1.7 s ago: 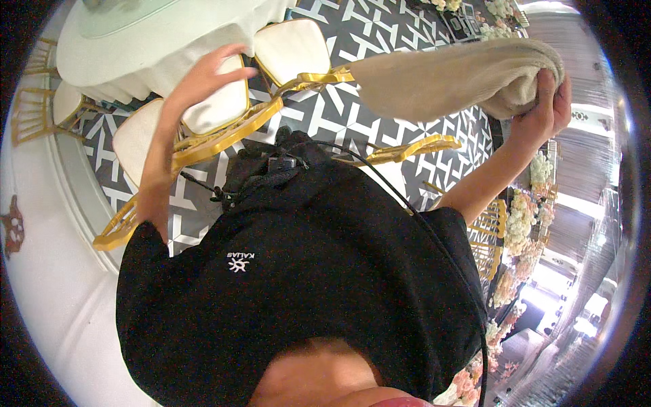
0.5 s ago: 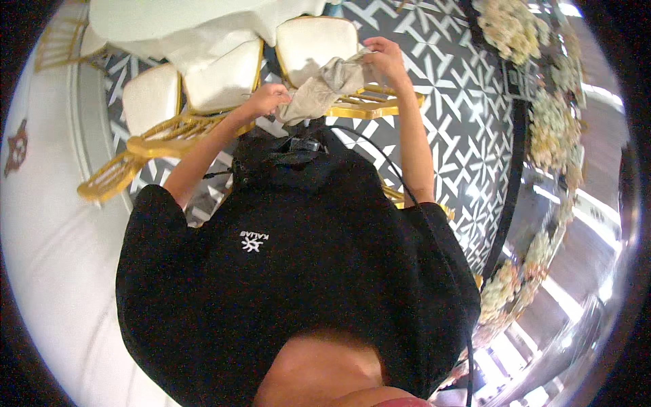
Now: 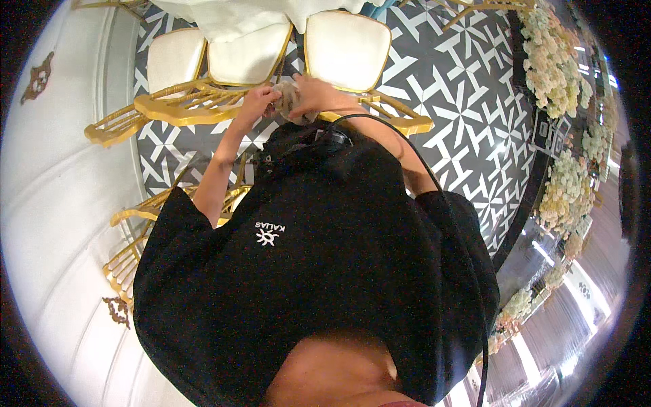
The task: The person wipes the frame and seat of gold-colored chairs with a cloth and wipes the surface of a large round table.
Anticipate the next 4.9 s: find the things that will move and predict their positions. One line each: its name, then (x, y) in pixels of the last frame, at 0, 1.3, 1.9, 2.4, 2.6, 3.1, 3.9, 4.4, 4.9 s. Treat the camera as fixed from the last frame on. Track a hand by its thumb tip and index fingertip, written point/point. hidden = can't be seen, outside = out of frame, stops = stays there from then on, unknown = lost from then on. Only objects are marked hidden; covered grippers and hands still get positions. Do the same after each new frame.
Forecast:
beige cleaning cloth: (290, 102) (355, 113) (395, 118) (351, 134) (349, 122) (318, 107) outside (290, 63) (286, 86)
left hand: (279, 94)/(275, 101) (351, 126)/(353, 132) (384, 146)/(379, 138) (359, 182)/(355, 163) (359, 191)/(353, 169) (381, 169)/(370, 159) (336, 111)/(309, 126) (337, 109)/(325, 118) (353, 124)/(342, 136)
right hand: (292, 110)/(297, 82) (377, 126)/(371, 116) (412, 128)/(401, 114) (337, 120)/(335, 102) (297, 106)/(295, 86) (283, 94)/(277, 79) outside (292, 34)/(288, 40) (304, 90)/(275, 80)

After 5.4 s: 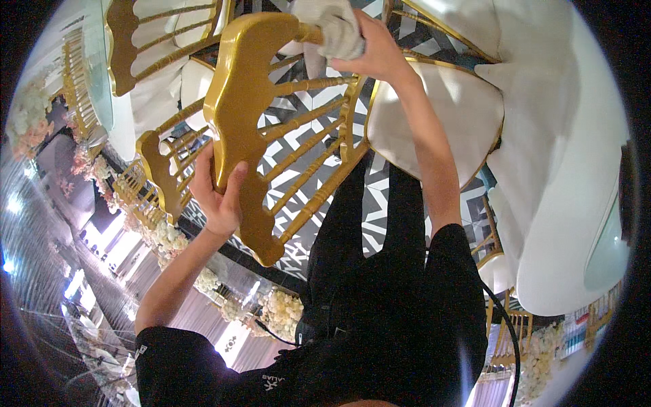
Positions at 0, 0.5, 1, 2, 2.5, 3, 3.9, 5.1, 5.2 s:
beige cleaning cloth: (329, 25) (298, 33) (384, 49) (402, 76) (372, 71) (318, 92) (381, 93) (348, 109) (362, 102)
right hand: (331, 61)/(332, 16) (293, 52)/(293, 2) (357, 54)/(363, 36) (357, 85)/(372, 63) (337, 98)/(347, 71) (289, 104)/(295, 70) (339, 103)/(350, 67) (312, 123)/(311, 101) (319, 117)/(319, 96)

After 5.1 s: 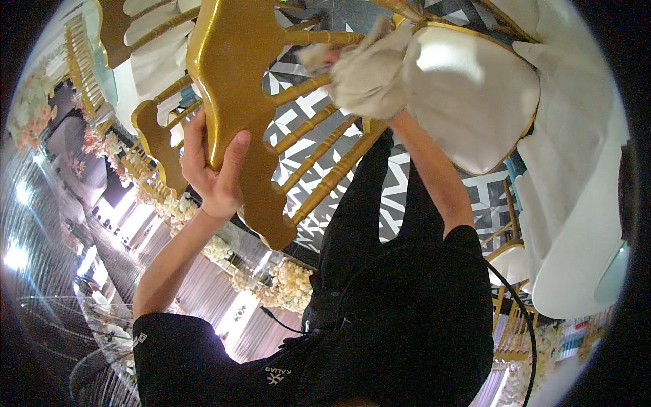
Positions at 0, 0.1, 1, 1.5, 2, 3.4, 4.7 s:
beige cleaning cloth: (368, 74) (385, 67) (387, 104) (333, 113) (359, 105) hidden (373, 143)
left hand: (241, 135)/(216, 106) (239, 135)/(211, 107) (236, 132)/(213, 104) (235, 127)/(214, 102) (234, 128)/(209, 105) (232, 126)/(210, 101) (223, 125)/(207, 99)
right hand: (327, 88)/(326, 64) (336, 82)/(336, 59) (340, 139)/(354, 90) (286, 143)/(286, 101) (313, 122)/(321, 86) unknown

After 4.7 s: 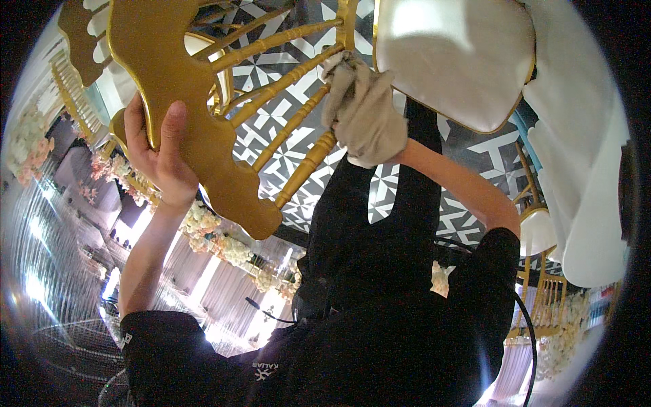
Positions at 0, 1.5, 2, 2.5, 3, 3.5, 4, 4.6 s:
beige cleaning cloth: (363, 110) (390, 94) (381, 63) (384, 60) (379, 55) (368, 45) (378, 40) (384, 31)
left hand: (173, 105)/(160, 85) (181, 96)/(166, 75) (181, 96)/(165, 77) (189, 91)/(174, 69) (186, 98)/(169, 79) (174, 107)/(158, 86) (179, 112)/(161, 89) (181, 132)/(163, 110)
right hand: (341, 147)/(333, 109) (362, 152)/(358, 118) (355, 103)/(357, 98) (361, 87)/(361, 72) (350, 80)/(366, 54) (341, 75)/(343, 51) (367, 54)/(363, 44) (344, 36)/(341, 35)

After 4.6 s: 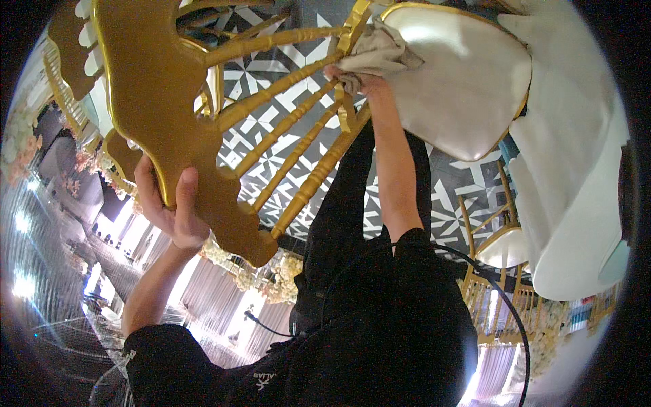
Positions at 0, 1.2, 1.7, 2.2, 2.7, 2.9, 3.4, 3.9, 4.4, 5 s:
beige cleaning cloth: (376, 55) (380, 36) (392, 24) (388, 22) (434, 66) (469, 94) (487, 50) (466, 69) (513, 21) (425, 148)
left hand: (182, 173)/(161, 146) (178, 190)/(163, 166) (182, 180)/(162, 159) (178, 180)/(159, 155) (173, 155)/(149, 130) (159, 141)/(144, 119) (166, 151)/(148, 125) (169, 191)/(148, 167) (164, 192)/(139, 171) (150, 189)/(129, 168)
right hand: (336, 58)/(333, 55) (352, 43)/(347, 42) (344, 4)/outside (343, 6)/(358, 2) (447, 84)/(468, 79) (487, 95)/(520, 103) (500, 55)/(515, 52) (461, 77)/(461, 67) (490, 23)/(491, 22) (457, 143)/(457, 141)

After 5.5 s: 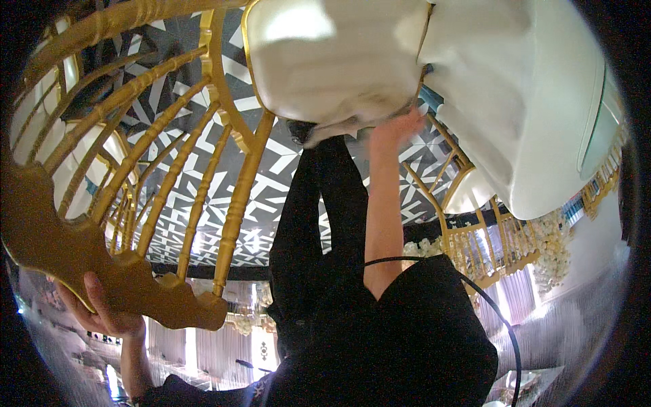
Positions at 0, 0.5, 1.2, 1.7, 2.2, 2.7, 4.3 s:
beige cleaning cloth: (356, 117) (276, 36) (264, 110) (388, 170) (410, 243) (450, 225) (524, 182)
left hand: (112, 278)/(78, 272) (96, 281)/(66, 258) (106, 257)/(83, 237) (98, 185)/(70, 163) unknown
right hand: (409, 102)/(405, 95) (271, 91)/(263, 80) (279, 117)/(281, 112) (388, 176)/(390, 170) (432, 240)/(428, 234) (460, 227)/(458, 221) (520, 187)/(536, 172)

